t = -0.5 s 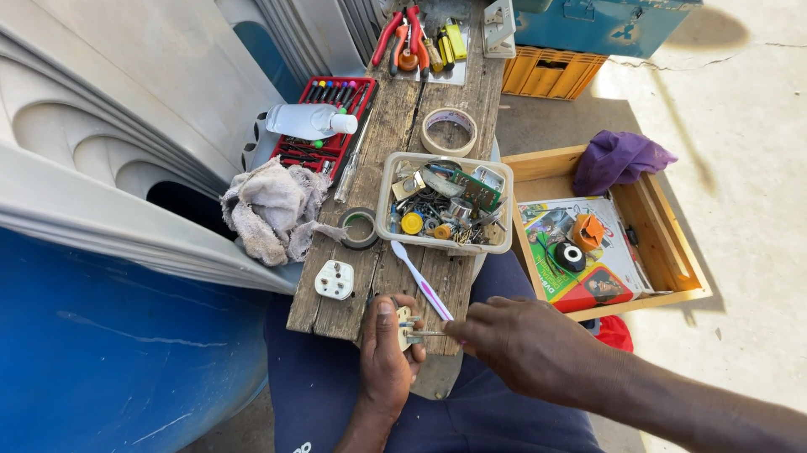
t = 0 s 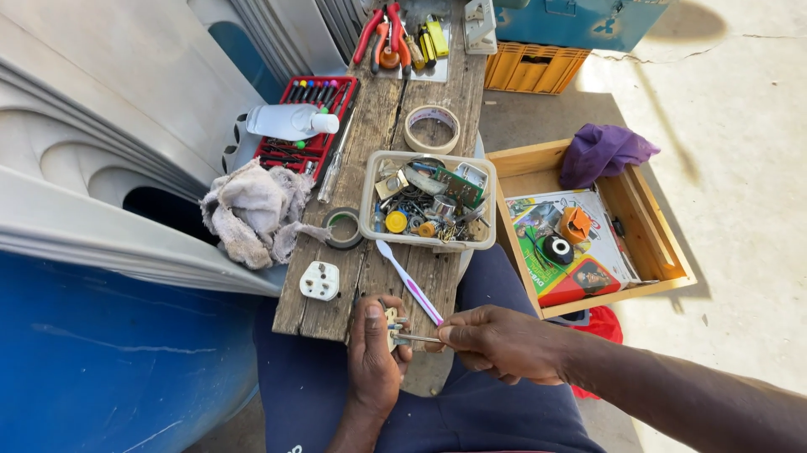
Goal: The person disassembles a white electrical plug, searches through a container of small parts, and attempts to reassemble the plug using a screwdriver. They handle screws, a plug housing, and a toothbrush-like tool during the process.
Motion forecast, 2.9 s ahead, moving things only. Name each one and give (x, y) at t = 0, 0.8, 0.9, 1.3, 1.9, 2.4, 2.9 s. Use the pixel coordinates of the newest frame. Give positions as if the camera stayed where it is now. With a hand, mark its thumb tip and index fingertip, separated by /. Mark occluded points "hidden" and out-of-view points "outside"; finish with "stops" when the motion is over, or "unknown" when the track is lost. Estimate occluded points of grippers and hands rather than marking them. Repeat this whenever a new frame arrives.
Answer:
right hand: (436, 335)/(447, 356) (438, 350)/(440, 340) (452, 351)/(436, 334) (428, 333)/(438, 349) (436, 345)/(423, 332) (438, 347)/(439, 339) (429, 333)/(443, 354)

